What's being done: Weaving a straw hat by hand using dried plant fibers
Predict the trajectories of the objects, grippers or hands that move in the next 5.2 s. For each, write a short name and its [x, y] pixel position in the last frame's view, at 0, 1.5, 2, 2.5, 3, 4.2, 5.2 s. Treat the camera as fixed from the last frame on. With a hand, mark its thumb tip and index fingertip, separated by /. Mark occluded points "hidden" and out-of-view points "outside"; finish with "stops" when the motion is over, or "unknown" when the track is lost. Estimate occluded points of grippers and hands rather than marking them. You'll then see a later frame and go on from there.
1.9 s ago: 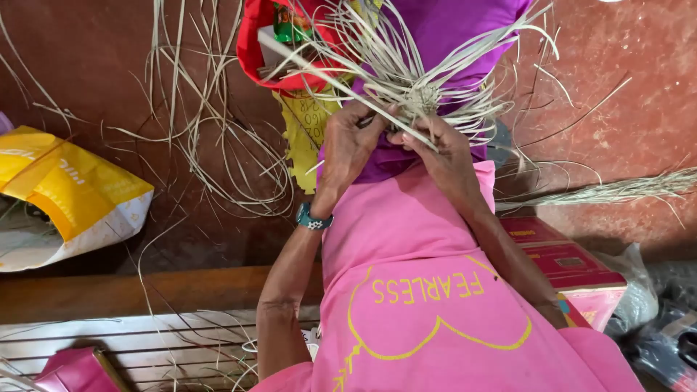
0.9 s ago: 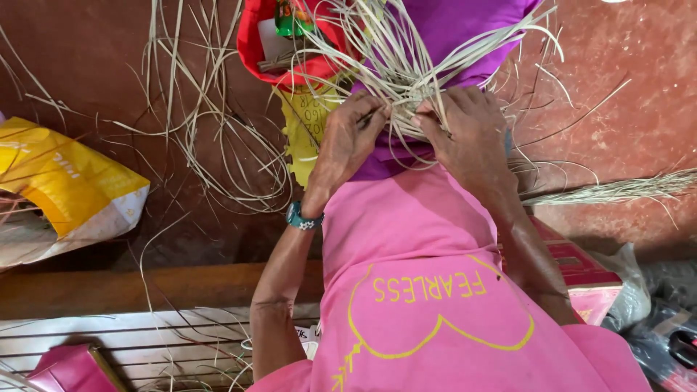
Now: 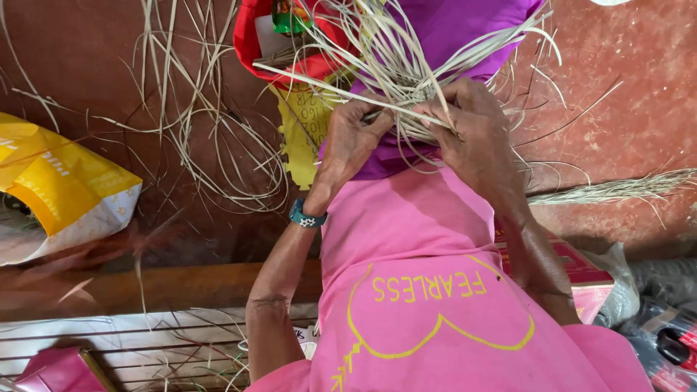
left hand: [398, 115]/[403, 116] [393, 126]/[398, 127] [399, 121]/[400, 122] [402, 115]/[404, 120] [393, 121]/[404, 104] [399, 121]/[394, 129] [393, 117]/[402, 116]
right hand: [426, 121]/[417, 110] [427, 128]/[439, 112] [407, 123]/[415, 132] [435, 109]/[445, 92] [401, 113]/[397, 97] [419, 131]/[411, 136] [427, 124]/[427, 112]

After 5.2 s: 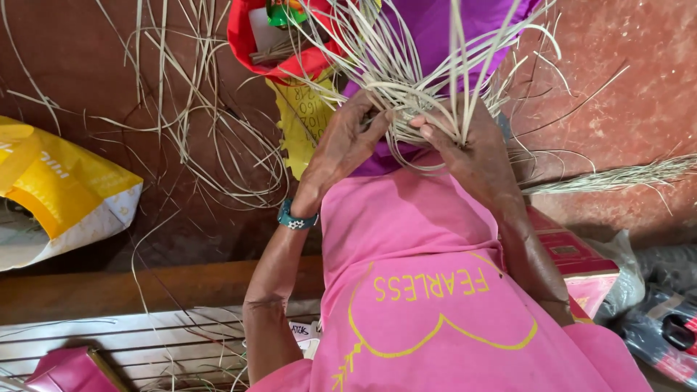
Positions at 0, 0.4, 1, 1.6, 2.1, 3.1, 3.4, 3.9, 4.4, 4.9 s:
left hand: [389, 115]/[398, 114] [387, 115]/[382, 131] [391, 114]/[388, 127] [394, 117]/[394, 128] [407, 123]/[403, 127] [391, 124]/[398, 108] [389, 124]/[395, 107] [399, 114]/[401, 111] [399, 104]/[393, 115] [403, 109]/[397, 107]
right hand: [424, 122]/[423, 109] [428, 125]/[426, 109] [422, 139]/[437, 137] [416, 134]/[430, 135] [410, 133]/[409, 128] [391, 112]/[401, 102] [397, 111]/[391, 107] [421, 123]/[417, 112] [411, 125]/[395, 128] [452, 127]/[453, 127]

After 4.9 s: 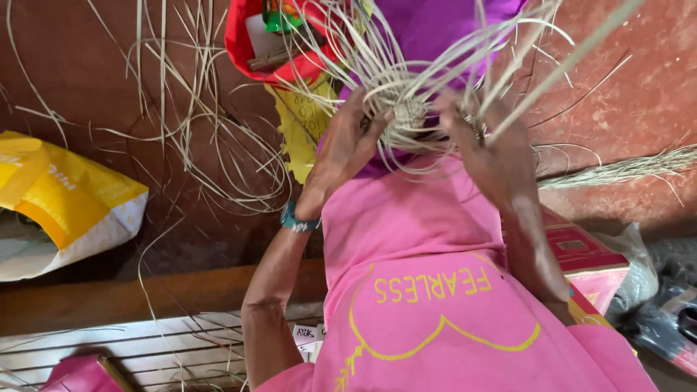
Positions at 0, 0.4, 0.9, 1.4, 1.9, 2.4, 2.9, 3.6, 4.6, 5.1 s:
partly woven straw hat with loose fiber ends: [408, 110] [406, 115] [438, 77] [438, 86] [417, 95] [416, 100] [435, 87] [435, 88] [430, 93] [443, 89]
left hand: [394, 110]/[389, 108] [385, 121]/[388, 120] [425, 89]/[432, 87] [428, 101]/[429, 90] [416, 108]/[417, 102] [407, 105]/[406, 106] [423, 112]/[432, 104] [422, 107]/[424, 102] [433, 111]/[432, 105] [414, 101]/[412, 107]
right hand: [445, 126]/[446, 125] [431, 130]/[435, 118] [452, 94]/[453, 113] [440, 123]/[454, 114] [405, 97]/[410, 108] [421, 104]/[431, 116] [435, 106]/[436, 95] [434, 91]/[435, 77] [421, 100]/[414, 87] [465, 109]/[445, 121]

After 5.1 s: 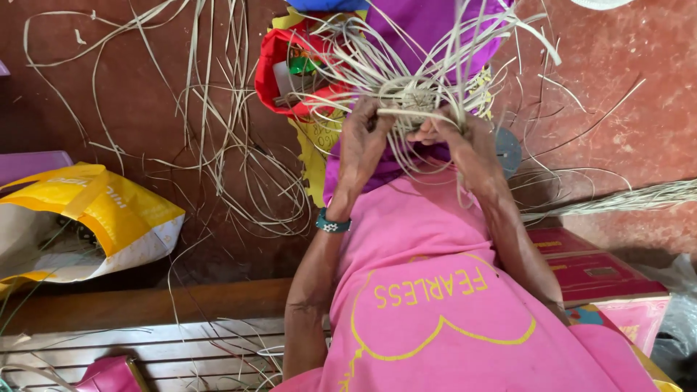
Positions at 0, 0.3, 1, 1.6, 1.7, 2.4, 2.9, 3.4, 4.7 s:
partly woven straw hat with loose fiber ends: [415, 101] [409, 100] [415, 105] [421, 96] [424, 96] [432, 91] [433, 92] [444, 86] [358, 117]
left hand: [395, 115]/[394, 120] [403, 114]/[398, 111] [396, 112]/[393, 115] [403, 105]/[402, 107] [402, 105]/[401, 107] [405, 94]/[398, 99] outside [392, 100]/[382, 90] [351, 85]/[370, 85]
right hand: [434, 117]/[420, 129] [423, 112]/[412, 129] [487, 185]/[544, 129] [410, 170]/[421, 132] [415, 164]/[423, 132] [415, 174]/[417, 126] [420, 175]/[429, 131] [467, 134]/[470, 100] [325, 164]/[330, 161]

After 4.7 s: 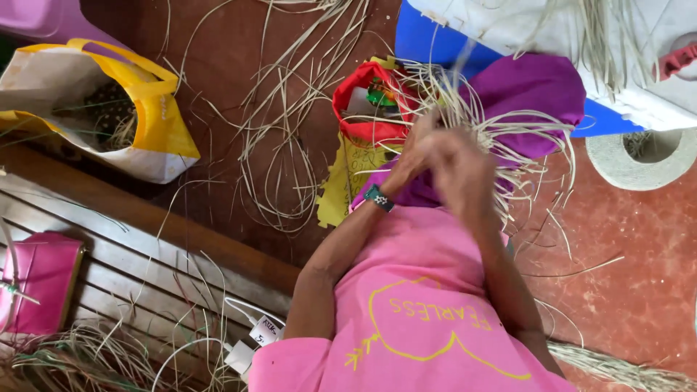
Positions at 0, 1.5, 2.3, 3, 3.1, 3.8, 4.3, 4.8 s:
partly woven straw hat with loose fiber ends: [457, 128] [476, 131] [464, 139] [460, 135] [461, 134] [471, 143] [485, 136] [511, 136]
left hand: [450, 112]/[456, 123] [454, 136]/[457, 129] [447, 139]/[441, 145] [445, 138]/[445, 134] [448, 136]/[448, 131] [447, 141]/[448, 143] [462, 141]/[462, 145] [477, 144]/[478, 147]
right hand: [424, 143]/[427, 144] [477, 130]/[474, 124] [468, 137]/[460, 130] [451, 114]/[445, 117] [446, 110]/[446, 121] [455, 160]/[446, 157] [458, 154]/[465, 154] [482, 159]/[487, 161]

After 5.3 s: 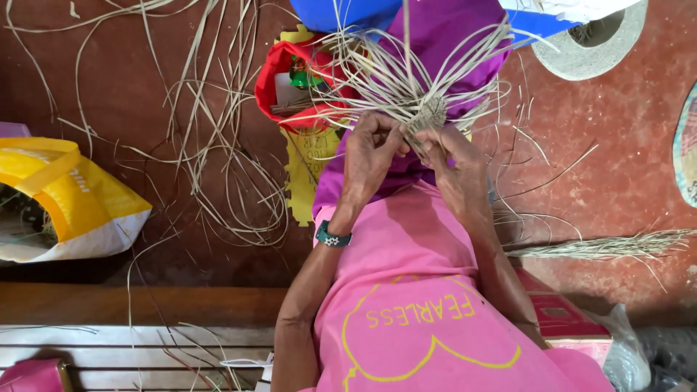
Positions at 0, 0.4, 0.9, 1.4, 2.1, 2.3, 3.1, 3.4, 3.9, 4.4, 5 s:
partly woven straw hat with loose fiber ends: [427, 114] [424, 114] [417, 113] [400, 119] [413, 120] [417, 121] [406, 122] [406, 126] [400, 123] [412, 126] [417, 127]
right hand: [428, 143]/[419, 134] [414, 138]/[414, 132] [390, 124]/[398, 138] [390, 127]/[392, 117] [432, 154]/[421, 151] [410, 147]/[410, 143] [395, 127]/[392, 127] [397, 127]/[403, 116] [392, 127]/[384, 118] [405, 155]/[407, 159] [414, 143]/[415, 146]

